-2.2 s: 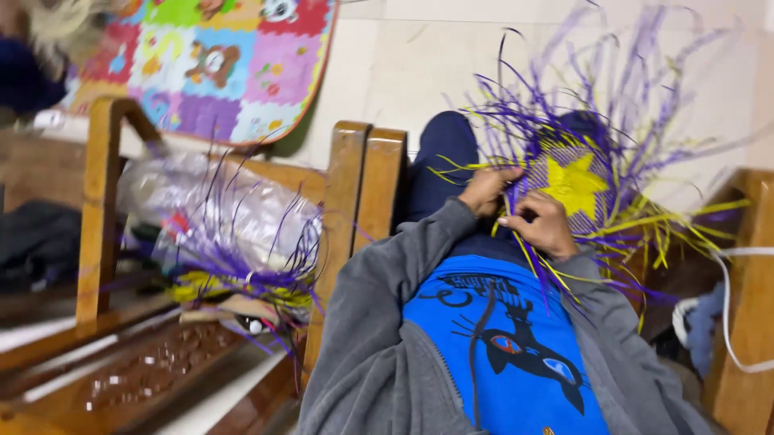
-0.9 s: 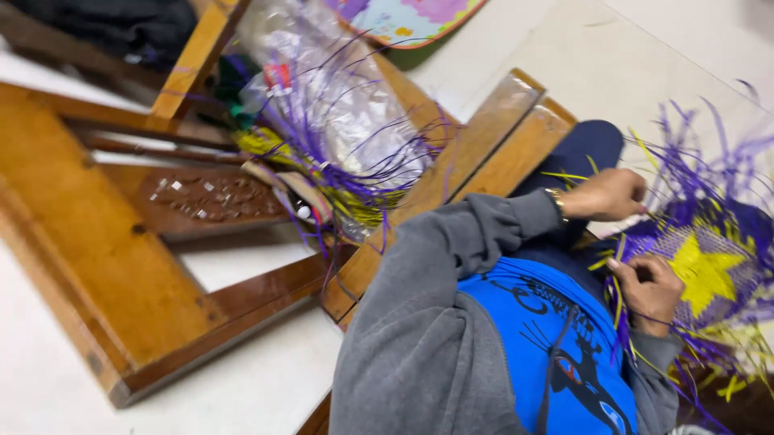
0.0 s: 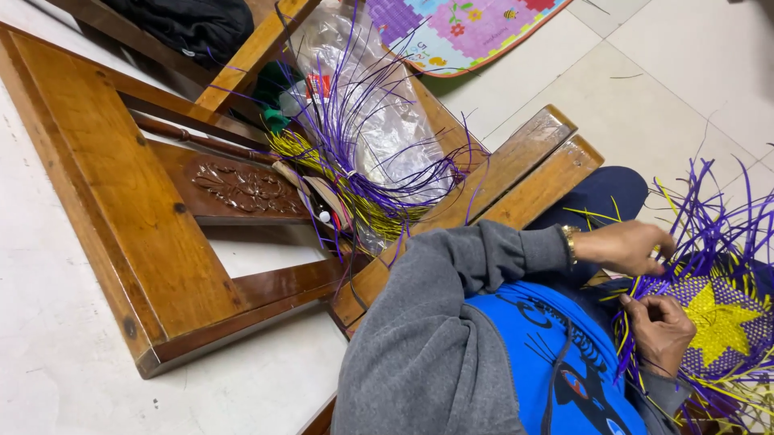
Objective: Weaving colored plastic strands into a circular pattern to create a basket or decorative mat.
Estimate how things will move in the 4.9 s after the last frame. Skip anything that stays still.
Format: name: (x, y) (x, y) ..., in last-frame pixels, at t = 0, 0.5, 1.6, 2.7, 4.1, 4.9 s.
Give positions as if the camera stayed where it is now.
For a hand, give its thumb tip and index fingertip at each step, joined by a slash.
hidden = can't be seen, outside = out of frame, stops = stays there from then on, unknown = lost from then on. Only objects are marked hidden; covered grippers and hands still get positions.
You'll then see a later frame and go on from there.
left hand: (663, 272)/(670, 259) (607, 274)/(614, 270) (605, 282)/(606, 268) (600, 276)/(601, 269) stops

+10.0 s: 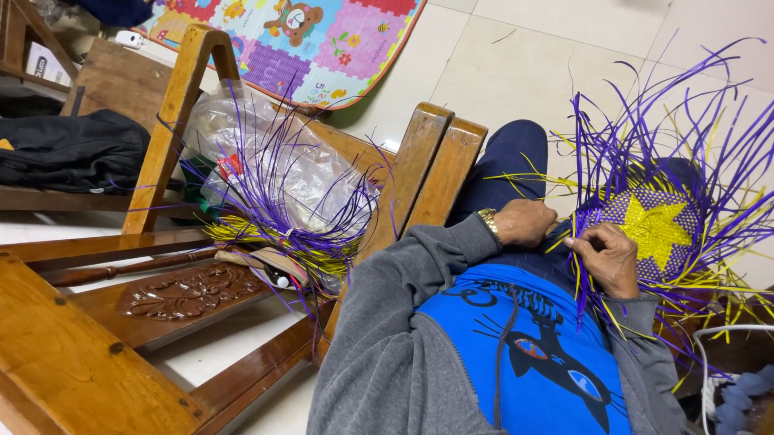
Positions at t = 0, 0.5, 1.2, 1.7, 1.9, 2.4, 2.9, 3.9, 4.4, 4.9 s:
purple plastic strand: hidden hidden hidden hidden hidden hidden hidden hidden (234, 167) (218, 158)
left hand: (545, 231)/(544, 225) (549, 231)/(544, 226) (563, 236)/(553, 224) (463, 125)/(458, 110) (344, 124)/(340, 121) (275, 210)/(244, 202) (266, 190)/(247, 176) (261, 190)/(246, 178) (245, 181)/(247, 176) (219, 146)/(226, 150)

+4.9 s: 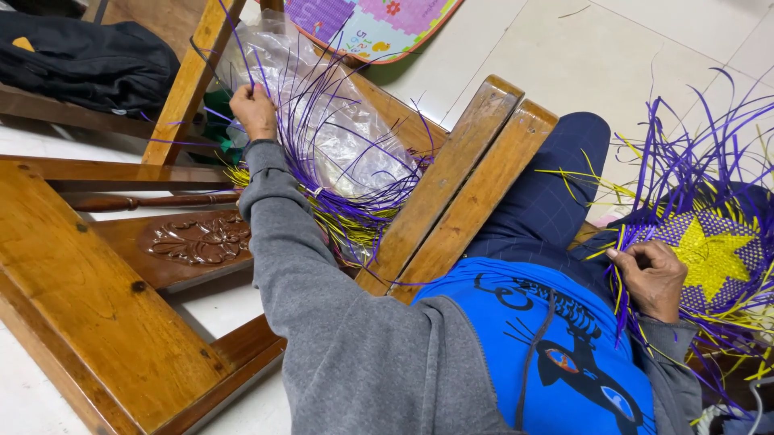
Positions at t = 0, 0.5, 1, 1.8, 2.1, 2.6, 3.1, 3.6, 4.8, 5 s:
purple plastic strand: (254, 94) (221, 81) (354, 146) (665, 297) (636, 214) (625, 266) (586, 208) (604, 249) (686, 95) (682, 84)
left hand: (257, 82)/(264, 87) (197, 30)/(210, 44) outside (637, 259)/(643, 252) (572, 195)/(568, 197) (601, 251)/(599, 261) (490, 190)/(495, 195) (595, 249)/(601, 255) (688, 92)/(686, 104) (683, 79)/(684, 92)
right hand: (613, 249)/(626, 260) (613, 247)/(627, 259) (611, 244)/(626, 255) (657, 266)/(647, 272) (743, 266)/(731, 283) (635, 255)/(627, 246) (735, 253)/(716, 256) (627, 254)/(626, 241) (686, 224)/(671, 228) (662, 229)/(648, 236)

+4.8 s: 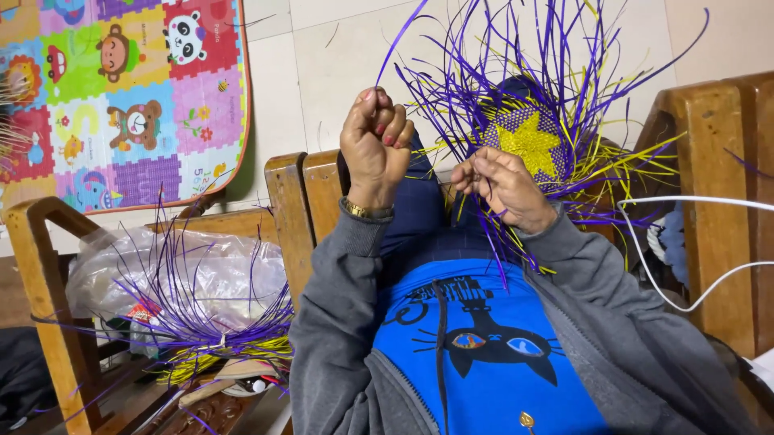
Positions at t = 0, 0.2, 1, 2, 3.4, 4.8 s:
purple plastic strand: (381, 91) (372, 86) (427, 167) (455, 218) (1, 354) hidden
left hand: (373, 94)/(381, 101) (364, 88)/(373, 94) (413, 178)/(425, 177) (438, 212)/(444, 212) outside (273, 346)/(269, 342)
right hand: (476, 158)/(472, 168) (468, 173)/(466, 185) (489, 180)/(507, 141) (457, 219)/(468, 229) (452, 240)/(459, 232) (444, 226)/(452, 227)

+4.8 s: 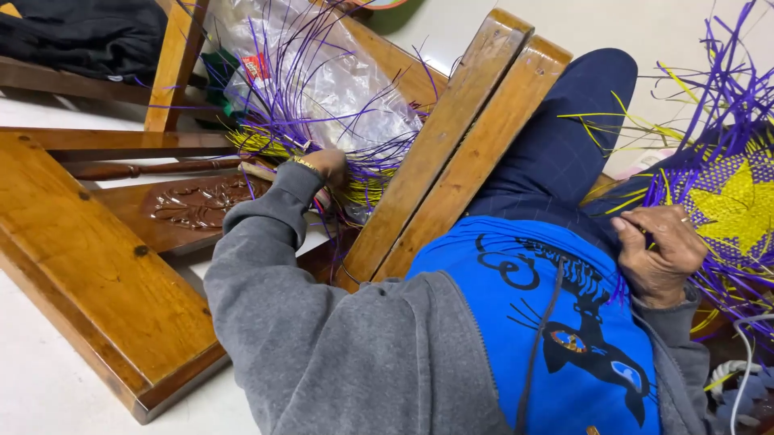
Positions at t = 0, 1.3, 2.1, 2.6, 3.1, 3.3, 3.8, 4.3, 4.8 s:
yellow plastic strand: hidden hidden (436, 132) (505, 193) (545, 204) (545, 173) (582, 179) (573, 169) (554, 148)
left hand: (338, 183)/(336, 177) (345, 169)/(341, 170) (531, 162)/(518, 171) (622, 310)/(631, 310) (494, 203)/(501, 204) (461, 163)/(459, 166) (508, 180)/(513, 178) (552, 175)/(558, 172) (526, 128)/(537, 132)
right hand: (619, 210)/(624, 218) (616, 211)/(618, 220) (634, 221)/(646, 216) (595, 280)/(565, 255) (707, 225)/(678, 228) (753, 201)/(718, 204) outside/(763, 179) outside (648, 187)/(625, 186)

